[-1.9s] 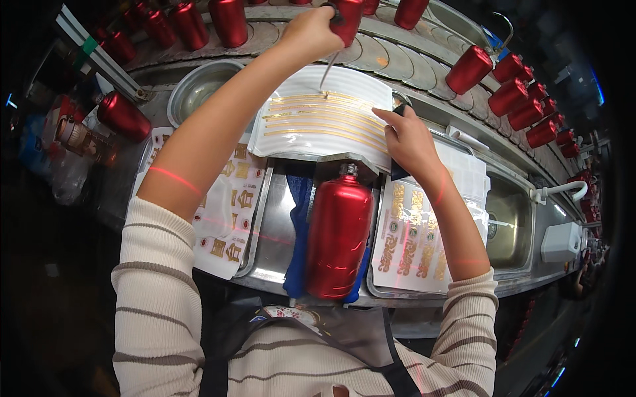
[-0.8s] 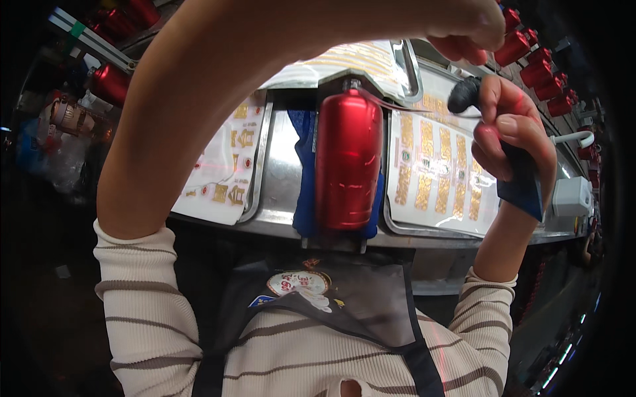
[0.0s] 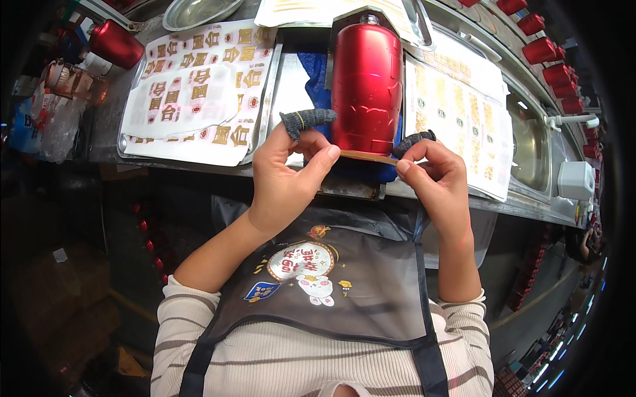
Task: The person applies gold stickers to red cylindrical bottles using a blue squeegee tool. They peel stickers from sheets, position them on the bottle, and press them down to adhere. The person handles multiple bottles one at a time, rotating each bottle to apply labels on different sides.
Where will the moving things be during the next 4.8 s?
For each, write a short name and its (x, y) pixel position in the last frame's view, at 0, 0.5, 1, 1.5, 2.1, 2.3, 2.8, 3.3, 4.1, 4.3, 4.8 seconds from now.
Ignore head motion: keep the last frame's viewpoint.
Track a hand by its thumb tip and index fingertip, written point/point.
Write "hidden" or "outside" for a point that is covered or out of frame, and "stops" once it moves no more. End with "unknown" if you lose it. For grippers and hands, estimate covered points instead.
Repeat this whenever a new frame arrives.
red metallic bottle: (367, 89) (372, 91) (367, 90) (366, 90) (359, 88) (354, 88) (350, 83) (352, 84) (357, 87) stops
thin gold sticker strip: (368, 157) (371, 160) (374, 162) (365, 161) (353, 157) (359, 153) (361, 147) (343, 148) (362, 153) (370, 153) (355, 153)
blue squeegee: (467, 184) (424, 209) (411, 211) (411, 217) (394, 211) (390, 206) (401, 205) (399, 203) (412, 210) stops
left hand: (333, 150)/(327, 122) (355, 159)/(346, 91) (361, 156)/(332, 86) (351, 144)/(328, 88) (340, 180)/(335, 127) (330, 182)/(335, 152) (317, 172)/(329, 146) (340, 166)/(344, 151) (321, 175)/(326, 149) (337, 169)/(351, 148) (330, 168)/(327, 131)
right hand: (399, 165)/(402, 170) (400, 164)/(408, 170) (382, 162)/(402, 168) (385, 160)/(398, 170) (367, 159)/(387, 166) (365, 154)/(382, 161) (383, 151)/(386, 156) (381, 149)/(383, 153) (392, 157)/(396, 162) (391, 152)/(392, 158) (389, 159)/(391, 163)

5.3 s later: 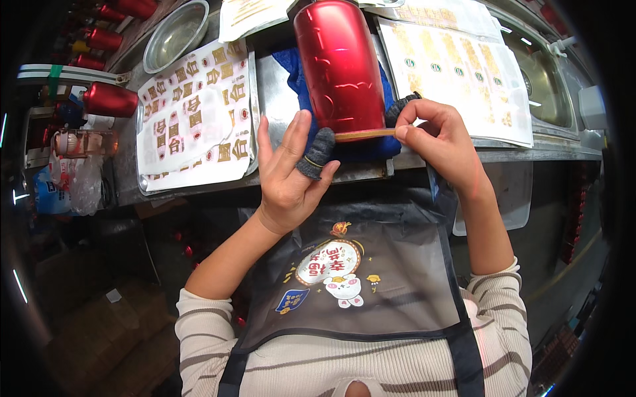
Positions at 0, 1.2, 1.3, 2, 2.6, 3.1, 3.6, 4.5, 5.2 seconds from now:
thin gold sticker strip: (363, 134) (376, 134) (379, 134) (362, 136) (359, 136) (356, 136) (331, 137) (368, 137) (356, 139)
blue squeegee: (434, 182) (432, 181) (432, 181) (428, 182) (433, 179) (390, 197) (395, 197) hidden hidden
left hand: (331, 164)/(324, 146) (348, 159)/(347, 140) (350, 157)/(349, 139) (333, 166)/(321, 142) (368, 143)/(369, 124) (337, 173)/(323, 146) (345, 162)/(342, 144) (333, 161)/(329, 139) (317, 171)/(317, 148)
right hand: (398, 132)/(402, 136) (395, 131)/(398, 135) (395, 131)/(398, 135) (394, 133)/(398, 136) (394, 128)/(395, 132) (353, 141)/(391, 120) (365, 130)/(391, 118) (348, 136)/(380, 96) (343, 144)/(372, 97)

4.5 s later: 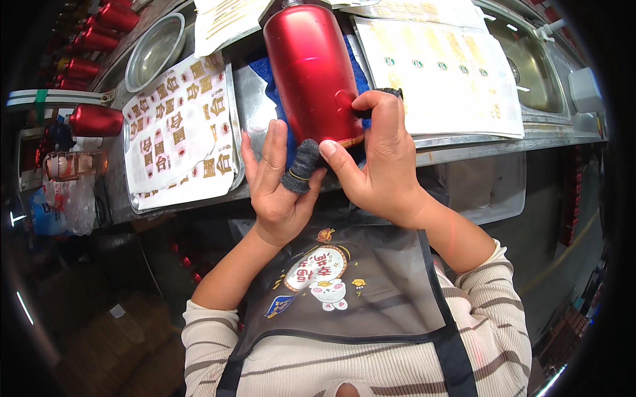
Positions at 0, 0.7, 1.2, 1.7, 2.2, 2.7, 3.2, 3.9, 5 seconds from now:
red metallic bottle: (312, 75) (306, 77) (303, 78) (299, 78) (300, 79) (317, 91) (328, 83) (322, 80) (321, 79)
thin gold sticker strip: (349, 142) (337, 145) (336, 142) (301, 150) (321, 148) (336, 171) (344, 170) (344, 161) (336, 172)
blue squeegee: hidden hidden hidden (355, 199) (445, 143) (464, 47) (479, 41) (448, 66) (403, 133)
square gold text sticker: hidden hidden hidden hidden hidden (443, 22) (456, 14) (322, 56) (326, 62)
left hand: (316, 168)/(309, 147) (300, 179)/(297, 157) (299, 176)/(299, 154) (304, 166)/(308, 147) (315, 159)/(305, 108) (320, 164)/(306, 109) (345, 167)/(302, 87) (341, 162)/(286, 85) (315, 82)/(298, 61)
right hand: (327, 144)/(358, 100) (322, 153)/(348, 101) (332, 141)/(344, 102) (338, 136)/(340, 105) (434, 81)/(432, 69) (443, 18)/(444, 12) (461, 11)/(459, 4) (340, 22)/(318, 3) (337, 60)/(359, 19)

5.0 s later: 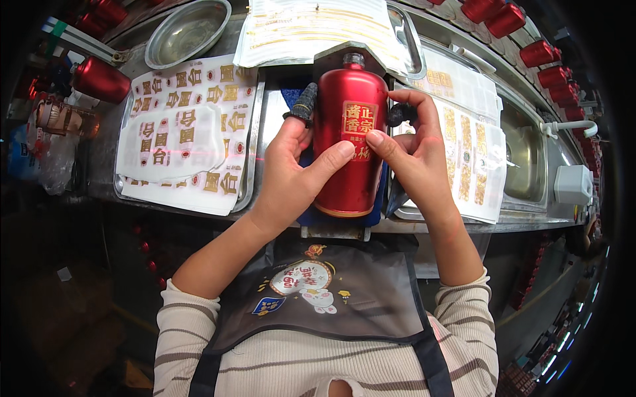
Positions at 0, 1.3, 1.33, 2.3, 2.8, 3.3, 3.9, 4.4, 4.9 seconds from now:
red metallic bottle: (350, 139) (350, 140) (349, 141) (352, 139) (355, 139) (352, 140) (348, 139) (362, 138) (378, 144)
thin gold sticker strip: (343, 212) (342, 215) (342, 216) (345, 216) (342, 217) (339, 217) (343, 212) (356, 208) (370, 213)
blue squeegee: (396, 196) (390, 198) (389, 198) (395, 83) (332, 208) (367, 202) (417, 178) (396, 200) (414, 205)
left hand: (350, 145)/(334, 114) (349, 142)/(335, 122) (349, 142)/(335, 122) (354, 159)/(331, 142) (308, 141)/(313, 158) (321, 188)/(308, 111) (355, 205)/(351, 137) (317, 195)/(291, 155) (144, 159)/(119, 153)
right hand: (369, 131)/(392, 96) (368, 138)/(392, 100) (368, 138)/(392, 100) (393, 100)/(398, 80) (355, 166)/(347, 158) (378, 151)/(378, 138) (413, 142)/(409, 145) (379, 167)/(402, 145) (403, 166)/(417, 148)

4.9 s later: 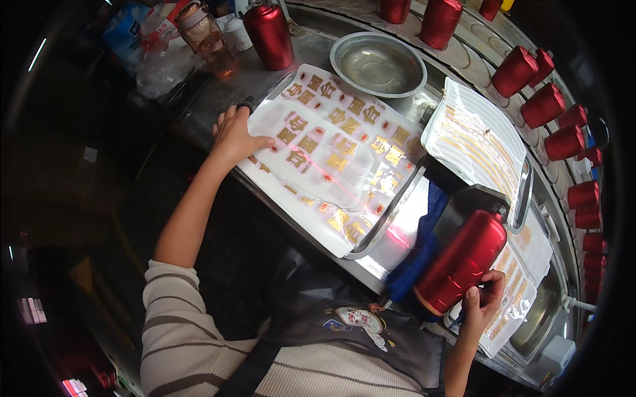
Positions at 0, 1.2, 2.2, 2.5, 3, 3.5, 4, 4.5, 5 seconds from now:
blue squeegee: (457, 316) (454, 312) (447, 317) (448, 320) (447, 305) (449, 295) (461, 301) (475, 290) (474, 288)
large gold two-character sticker: (291, 129) (269, 125) (373, 61) (371, 70) (464, 238) (463, 237) (465, 248) stops
left hand: (270, 136)/(246, 112) (250, 99)/(241, 102) (360, 37)/(353, 34) (365, 50)/(360, 44) (462, 198)/(467, 187) (493, 216)/(495, 206) (460, 256)/(454, 243) (461, 270)/(454, 243) (458, 271)/(454, 242)
right hand: (470, 288)/(482, 278) (467, 282)/(478, 275) (457, 294)/(476, 276) (418, 313)/(477, 270) (426, 297)/(473, 261) (466, 260)/(490, 239) (469, 271)/(504, 243) (462, 271)/(489, 234) (460, 270)/(491, 232)

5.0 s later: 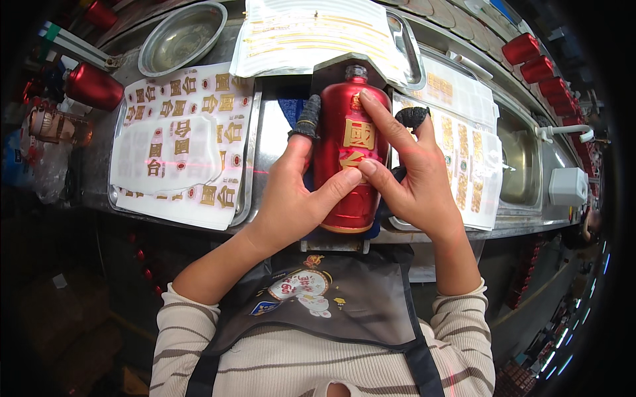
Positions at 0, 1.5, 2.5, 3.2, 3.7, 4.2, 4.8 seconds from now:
blue squeegee: (396, 177) (400, 178) (388, 212) (389, 207) (378, 82) (393, 105) (354, 203)
left hand: (357, 170)/(336, 141) (353, 160)/(333, 123) (345, 165)/(311, 149) (352, 169)/(316, 147) (359, 179)/(324, 152) (360, 182)/(325, 135) (327, 163)/(317, 123)
right hand: (362, 167)/(367, 101) (371, 154)/(377, 100) (377, 159)/(388, 121) (387, 141)/(391, 123) (386, 86)/(391, 68) (402, 87)/(418, 73) (370, 223)/(366, 217)

